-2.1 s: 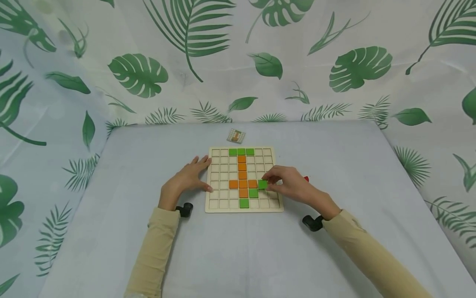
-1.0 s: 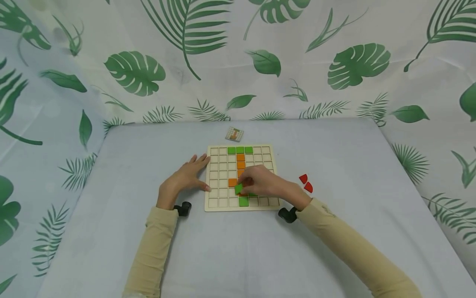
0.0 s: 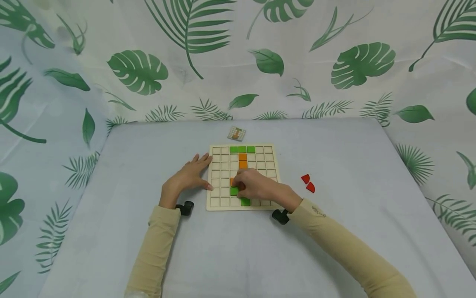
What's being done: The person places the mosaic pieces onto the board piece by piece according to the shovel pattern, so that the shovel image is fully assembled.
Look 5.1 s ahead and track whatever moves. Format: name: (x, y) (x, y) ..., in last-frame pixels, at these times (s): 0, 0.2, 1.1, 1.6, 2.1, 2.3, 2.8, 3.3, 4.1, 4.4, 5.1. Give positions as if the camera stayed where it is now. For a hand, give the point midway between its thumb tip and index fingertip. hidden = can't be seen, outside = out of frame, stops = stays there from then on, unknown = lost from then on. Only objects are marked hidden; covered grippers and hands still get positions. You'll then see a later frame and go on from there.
red quarter-circle tile: (311, 188) (311, 188) (311, 188) hidden hidden hidden (310, 185) (310, 185) (304, 186) (301, 186) (288, 186)
right hand: (242, 192) (243, 192) (265, 190) (276, 190) (294, 184) (302, 186) (316, 187) (316, 187) (309, 186) (307, 188) (294, 187)

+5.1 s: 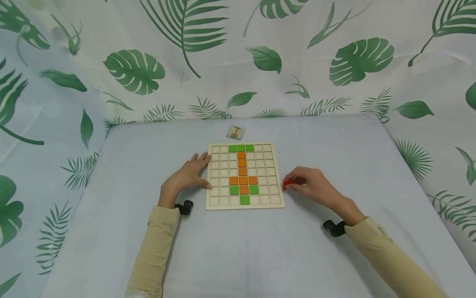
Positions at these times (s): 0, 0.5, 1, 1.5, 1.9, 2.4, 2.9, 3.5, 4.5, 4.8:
red quarter-circle tile: (287, 184) (276, 188) (265, 194) (257, 198) stops
right hand: (294, 185) (284, 188) (272, 195) (265, 196) (263, 199) (262, 199) (270, 195) (292, 181) (312, 172) (312, 174)

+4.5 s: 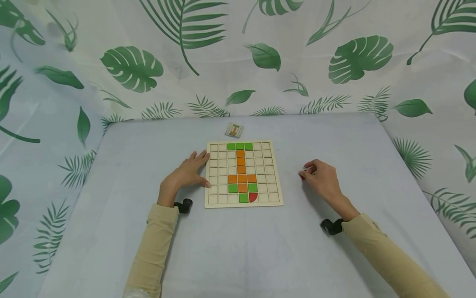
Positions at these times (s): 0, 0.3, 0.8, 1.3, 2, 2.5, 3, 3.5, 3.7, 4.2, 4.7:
red quarter-circle tile: (303, 174) (302, 174) (302, 171) (299, 169) (288, 169) (278, 170) (269, 174) (258, 179) (253, 181) (241, 189) (235, 196)
right hand: (311, 170) (311, 172) (309, 171) (305, 170) (294, 166) (284, 171) (275, 175) (265, 181) (260, 183) (247, 191) (241, 196)

